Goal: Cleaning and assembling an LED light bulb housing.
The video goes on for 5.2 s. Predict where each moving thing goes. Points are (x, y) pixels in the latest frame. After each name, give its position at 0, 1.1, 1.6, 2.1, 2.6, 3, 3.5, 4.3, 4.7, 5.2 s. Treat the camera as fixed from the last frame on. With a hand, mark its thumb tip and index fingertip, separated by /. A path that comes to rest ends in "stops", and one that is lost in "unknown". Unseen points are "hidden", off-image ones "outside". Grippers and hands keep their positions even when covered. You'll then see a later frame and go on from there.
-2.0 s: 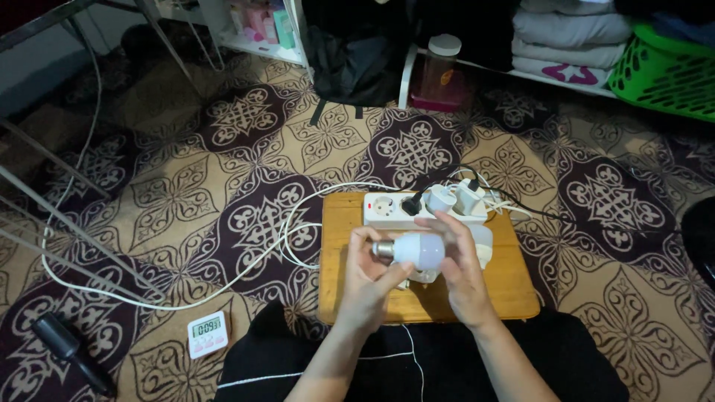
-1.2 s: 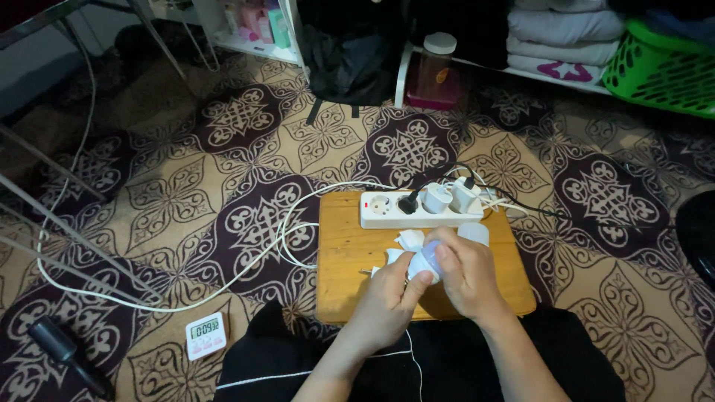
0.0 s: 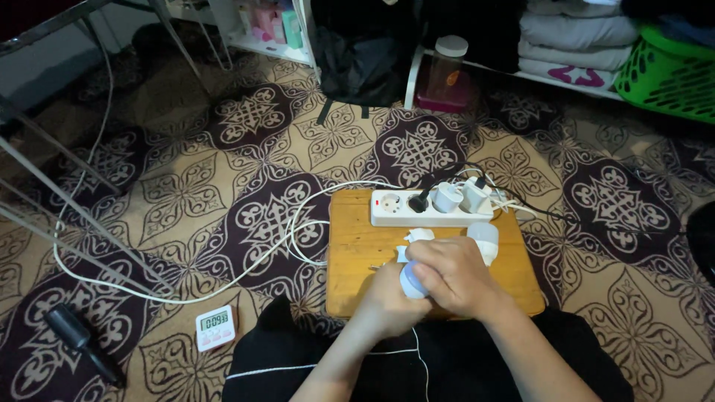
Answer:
small bluish-white LED bulb: (412, 281) (416, 201) (415, 206) (414, 213) (417, 208) (419, 209) (421, 210) (424, 243) (425, 242) (432, 234)
left hand: (431, 296)/(428, 288) (416, 213)/(419, 201) (434, 221)/(411, 179) (435, 218)/(421, 192) (440, 226)/(409, 175) (437, 224)/(418, 185) (434, 225)/(417, 186) (422, 248)/(424, 216) (424, 247)/(423, 213) (430, 263)/(406, 197)
right hand: (415, 271)/(420, 265) (413, 236)/(420, 212) (414, 236)/(417, 232) (407, 242)/(412, 224) (412, 237)/(416, 226) (415, 238)/(417, 227) (419, 236)/(418, 226) (433, 249)/(430, 222) (434, 246)/(430, 221) (429, 254)/(424, 235)

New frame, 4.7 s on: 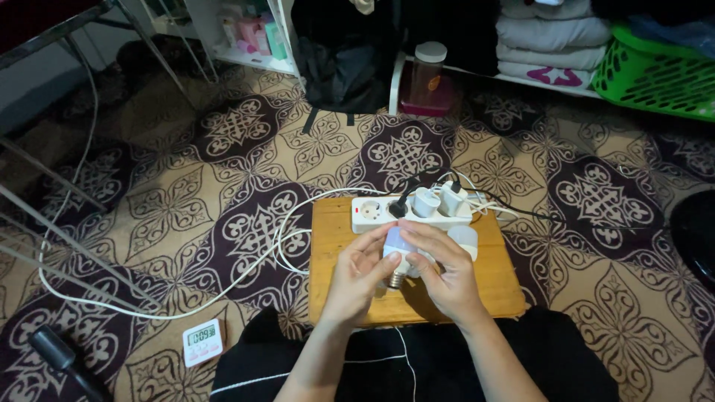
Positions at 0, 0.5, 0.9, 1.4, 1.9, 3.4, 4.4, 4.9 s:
small bluish-white LED bulb: (400, 252) (411, 243) (432, 230) (436, 222) (413, 197) (397, 216) stops
white plug-in bulb socket adapter: (386, 267) (386, 267) (377, 274) (354, 248) (353, 243) (370, 254) (377, 258) (375, 258)
left hand: (399, 258)/(398, 223) (405, 274)/(377, 210) (395, 294)/(360, 255) (360, 264)/(362, 250) (348, 245)/(362, 231) (387, 260)/(372, 223) stops
right hand: (409, 256)/(404, 231) (409, 264)/(404, 244) (428, 248)/(413, 224) (425, 239)/(432, 209) (402, 216)/(427, 182) (398, 230)/(405, 195) (396, 230)/(403, 194) (410, 219)/(401, 194)

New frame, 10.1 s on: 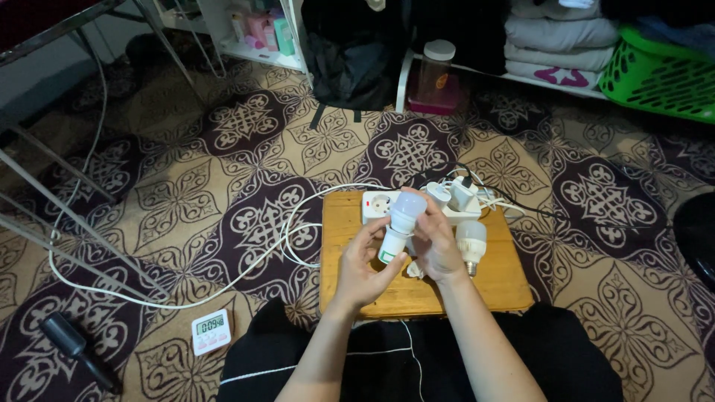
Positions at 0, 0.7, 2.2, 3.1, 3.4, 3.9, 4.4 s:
right hand: (424, 215)/(408, 194) (425, 213)/(405, 186) (416, 220)/(406, 193) (419, 217)/(403, 188) (418, 219)/(405, 190) (416, 228)/(392, 212) (408, 224)/(392, 211)

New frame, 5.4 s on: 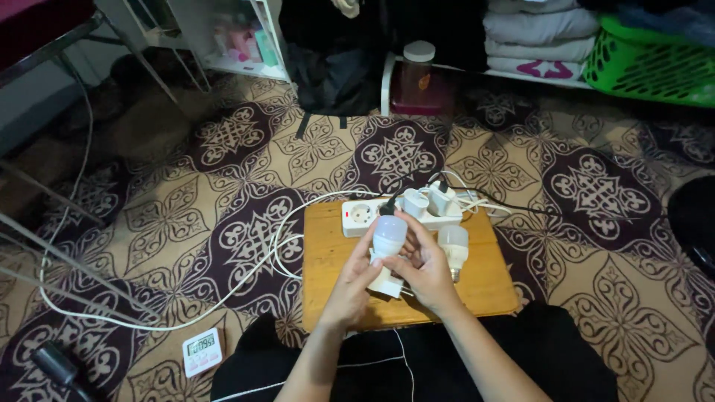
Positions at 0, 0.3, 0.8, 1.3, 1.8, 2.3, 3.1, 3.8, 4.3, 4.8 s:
small bluish-white LED bulb: (389, 237) (392, 238) (385, 216) (417, 213) (416, 219) (418, 217) (439, 205) (418, 218) (371, 222) (361, 211)
white plug-in bulb socket adapter: (387, 279) (389, 281) (405, 254) (432, 251) (432, 257) (433, 256) (443, 243) (417, 261) (371, 259) (364, 252)
left hand: (382, 260)/(379, 221) (386, 258)/(385, 223) (387, 235)/(362, 202) (432, 228)/(409, 186) (437, 223)/(423, 192) (439, 225)/(424, 192) (455, 233)/(444, 208) (428, 245)/(412, 214) (380, 239)/(366, 211) (366, 228)/(360, 205)
right hand: (386, 261)/(398, 212) (389, 263)/(402, 215) (413, 264)/(412, 223) (431, 260)/(427, 229) (432, 265)/(428, 230) (432, 262)/(428, 230) (458, 262)/(466, 219) (445, 205)/(430, 181) (388, 213)/(373, 198) (399, 216)/(393, 184)

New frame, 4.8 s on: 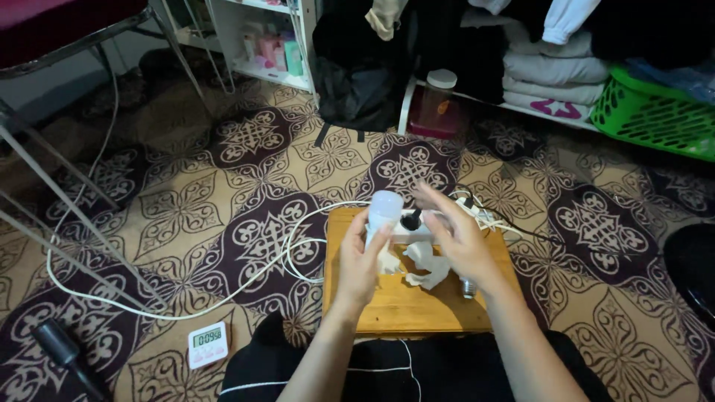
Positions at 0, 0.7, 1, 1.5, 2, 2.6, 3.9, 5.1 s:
small bluish-white LED bulb: (384, 212) (400, 234) (398, 238) (401, 241) (403, 243) (394, 231) (382, 221) (377, 222)
white plug-in bulb socket adapter: (383, 252) (396, 268) (395, 276) (385, 272) (387, 275) (388, 270) (388, 259) (386, 258)
crumpled white tissue: (426, 266) (449, 216) (403, 224) (402, 229) (406, 236) (415, 241) (394, 208) (386, 212)
left hand: (388, 229)/(383, 207) (405, 256)/(394, 221) (405, 258)/(391, 229) (402, 256)/(394, 237) (401, 257)/(396, 239) (384, 242)/(392, 230) (360, 237)/(381, 228) (353, 239)/(382, 226)
right hand: (421, 221)/(418, 190) (451, 228)/(454, 205) (414, 232)/(402, 218) (413, 254)/(403, 227) (411, 252)/(407, 228) (420, 248)/(417, 222) (392, 268)/(398, 221) (391, 258)/(396, 220)

